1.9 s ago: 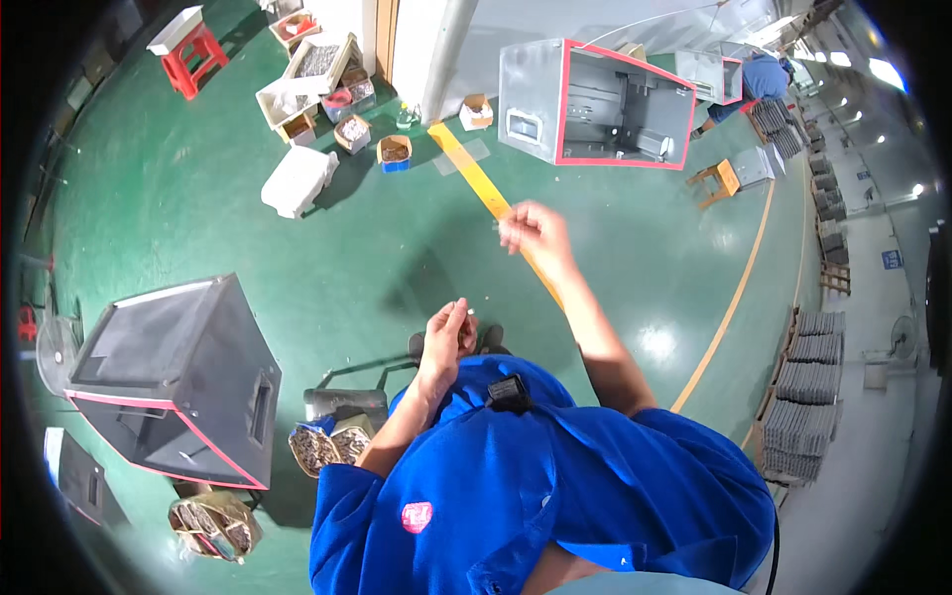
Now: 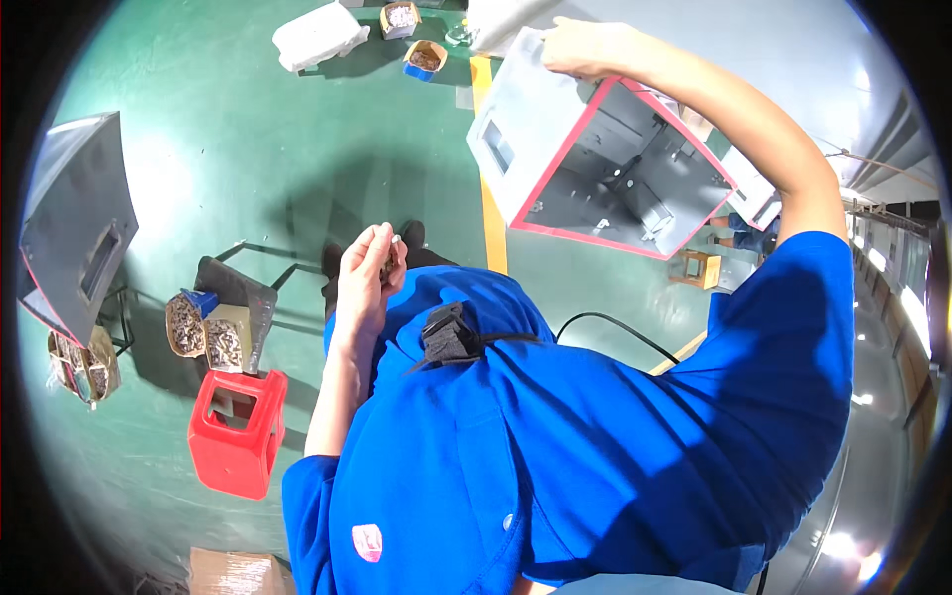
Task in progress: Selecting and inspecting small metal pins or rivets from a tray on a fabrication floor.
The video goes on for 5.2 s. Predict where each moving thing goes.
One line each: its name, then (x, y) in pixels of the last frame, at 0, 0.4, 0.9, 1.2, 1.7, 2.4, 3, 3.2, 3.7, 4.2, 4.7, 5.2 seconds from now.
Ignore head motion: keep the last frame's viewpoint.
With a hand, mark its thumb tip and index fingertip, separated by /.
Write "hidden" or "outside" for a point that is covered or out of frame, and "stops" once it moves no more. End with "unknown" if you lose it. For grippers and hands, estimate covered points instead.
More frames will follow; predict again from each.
handful of small metal pins: (391, 257) (395, 276) (390, 284) (382, 280) (359, 302) (384, 298) (485, 290) (512, 288) (568, 284) (568, 289) hidden hidden
gray metal cabinet with red-taped rim: (595, 149) (594, 155) (591, 155) (584, 162) (554, 186) (545, 162) stops
left hand: (385, 225)/(393, 249) (388, 246)/(397, 268) (381, 252)/(391, 275) (375, 247)/(384, 274) (354, 254)/(363, 291) (393, 255)/(415, 268) (478, 267)/(502, 271) (519, 265)/(541, 269) (573, 284)/(577, 275) (576, 265)/(575, 276) (579, 279)/(588, 280) (551, 285)/(566, 294)
right hand: (579, 68)/(580, 64) (583, 86)/(571, 73) (584, 103)/(568, 85) (561, 106)/(567, 102) (498, 184)/(488, 151) (399, 315)/(407, 302) (498, 307)/(501, 300) (537, 300)/(537, 295) (635, 265)/(637, 259) (679, 227)/(677, 225) (601, 312)/(602, 305) (569, 326)/(567, 320)

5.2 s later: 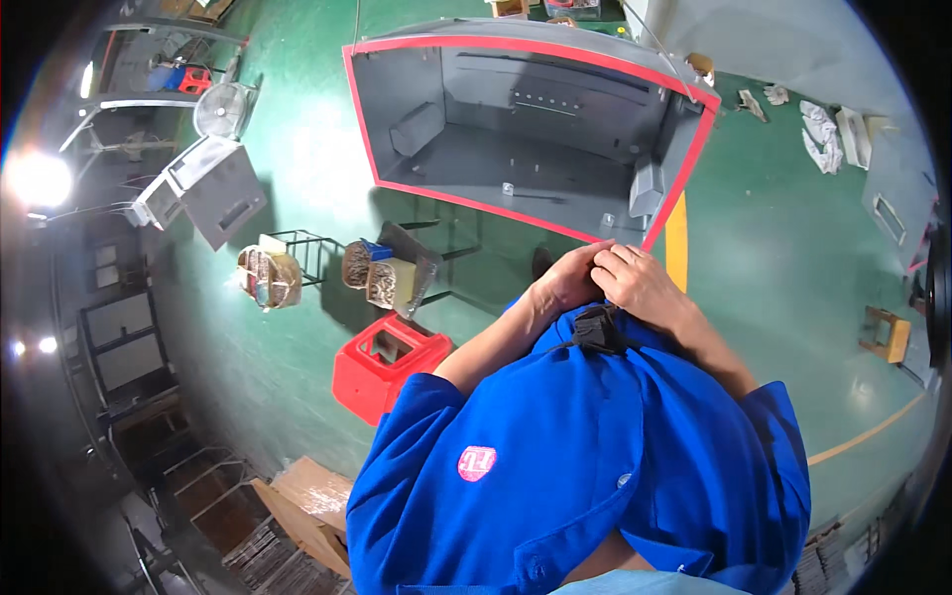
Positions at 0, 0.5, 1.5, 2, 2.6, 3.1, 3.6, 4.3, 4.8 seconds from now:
left hand: (606, 240)/(622, 252) (532, 230)/(549, 235) (518, 237)/(533, 245) (522, 240)/(535, 248) (572, 265)/(587, 267) (582, 258)/(598, 265) (614, 264)/(627, 277) stops
right hand: (605, 284)/(606, 277) (520, 261)/(526, 254) (502, 266)/(506, 261) (517, 267)/(515, 259) (568, 294)/(568, 284) (584, 286)/(587, 285) (603, 305)/(615, 304) (609, 291)/(614, 279) (606, 290)/(612, 279)

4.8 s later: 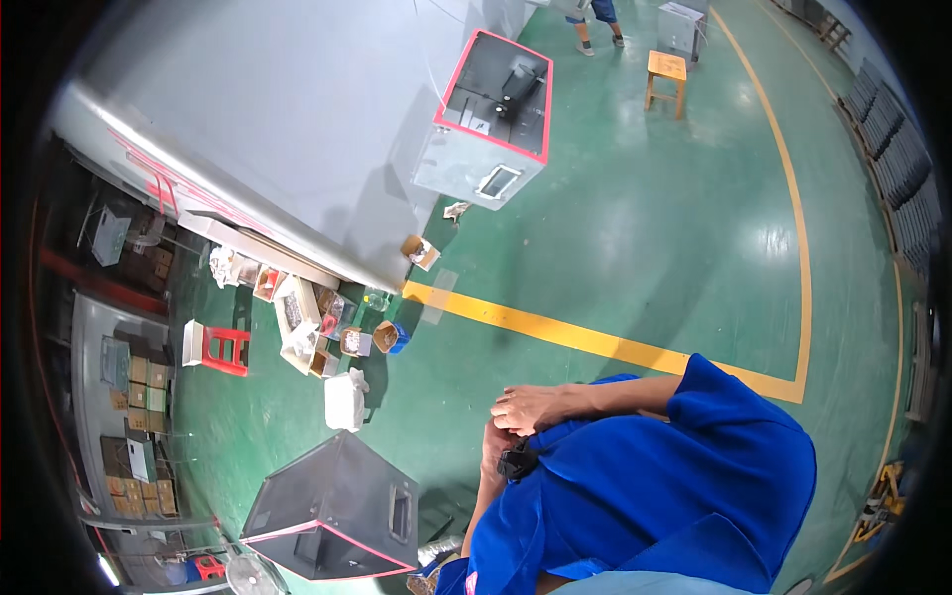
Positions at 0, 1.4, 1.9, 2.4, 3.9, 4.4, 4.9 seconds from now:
handful of small metal pins: hidden hidden hidden hidden (455, 495) (441, 510) (422, 524)
left hand: (501, 414)/(513, 409) (520, 413)/(533, 402) (507, 397)/(521, 389) (493, 418)/(503, 411) (440, 483)/(443, 482) (420, 489)/(423, 486) (403, 511)/(406, 504)
right hand: (516, 433)/(508, 425) (535, 421)/(528, 413) (522, 419)/(523, 408) (504, 439)/(494, 441) (441, 506)/(427, 509) (416, 520)/(408, 520) (397, 523)/(390, 521)

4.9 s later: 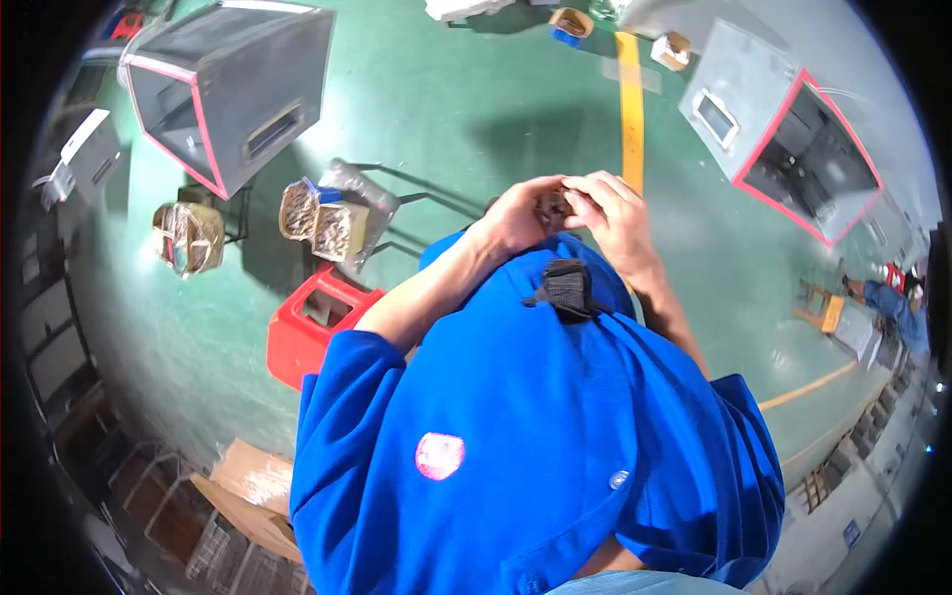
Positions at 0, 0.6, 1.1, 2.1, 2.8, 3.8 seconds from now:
handful of small metal pins: (552, 210) (584, 202) (600, 203) (587, 205) (587, 206) (625, 254)
left hand: (554, 178)/(576, 183) (584, 163)/(624, 170) (605, 166)/(644, 180) (588, 170)/(629, 181) (593, 170)/(631, 184) (641, 253)/(651, 250)
right hand: (575, 197)/(573, 187) (605, 212)/(611, 195) (635, 210)/(643, 201) (612, 219)/(616, 208) (636, 207)/(641, 201) (649, 259)/(650, 251)

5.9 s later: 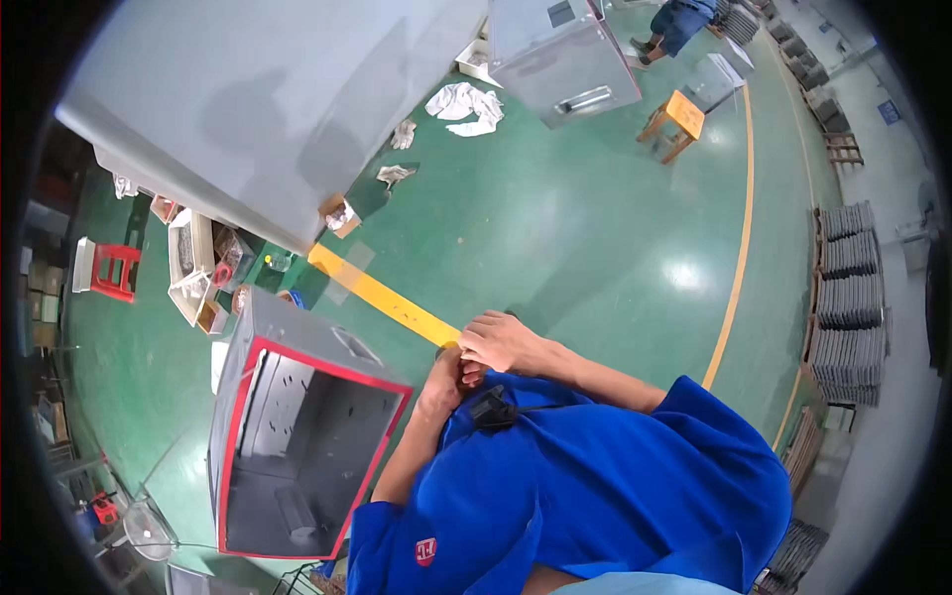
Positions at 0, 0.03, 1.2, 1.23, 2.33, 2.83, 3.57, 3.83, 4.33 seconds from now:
handful of small metal pins: (469, 372) (473, 363) hidden hidden hidden hidden (565, 255) (582, 257) (616, 234)
left hand: (470, 342)/(470, 356) (468, 334)/(470, 350) (495, 274)/(509, 284) (497, 274)/(511, 284) (559, 251)/(568, 243) (557, 226)/(562, 234) (550, 221)/(565, 250) (572, 225)/(580, 250) (606, 205)/(616, 231)
right hand: (471, 359)/(475, 349) (472, 352)/(475, 341) (509, 286)/(509, 269) (511, 286)/(511, 270) (575, 249)/(577, 242) (573, 211)/(571, 215) (584, 225)/(584, 229) (596, 230)/(591, 234) (628, 216)/(619, 213)

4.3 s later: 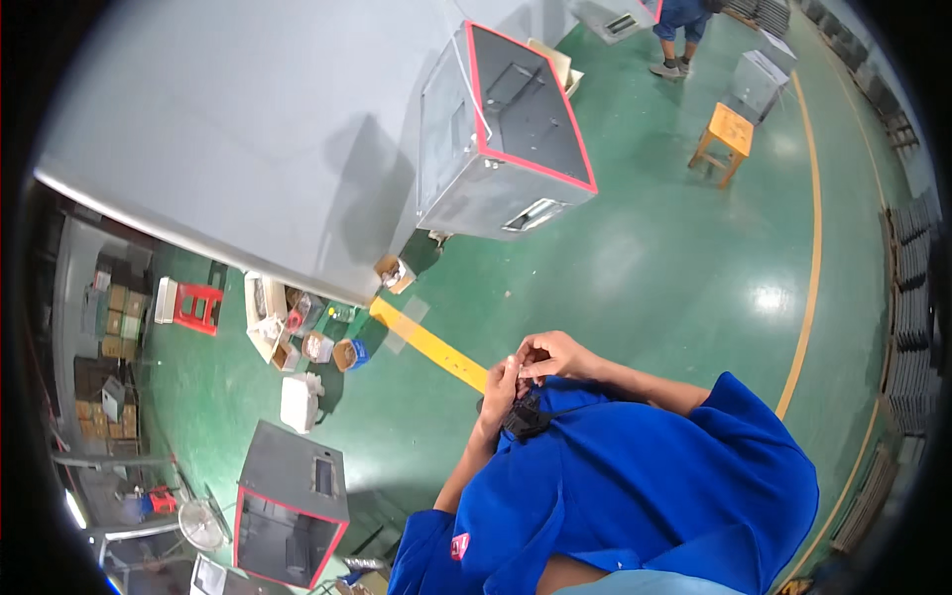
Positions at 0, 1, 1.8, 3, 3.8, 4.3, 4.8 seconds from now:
handful of small metal pins: (521, 381) (522, 313) (512, 318) (524, 301) (516, 319) (506, 366) (502, 428)
gray metal cabinet with red-taped rim: (500, 137) (500, 137) (500, 137) (471, 189) (464, 203) stops
left hand: (510, 353)/(526, 374) (513, 293)/(527, 311) (502, 303)/(515, 319) (513, 288)/(529, 301) (506, 304)/(520, 314) (490, 348)/(509, 356) (492, 411)/(499, 400)
right hand: (523, 370)/(521, 363) (527, 295)/(529, 290) (517, 295)/(514, 292) (535, 271)/(519, 257) (520, 295)/(511, 289) (508, 341)/(503, 336) (502, 421)/(499, 419)

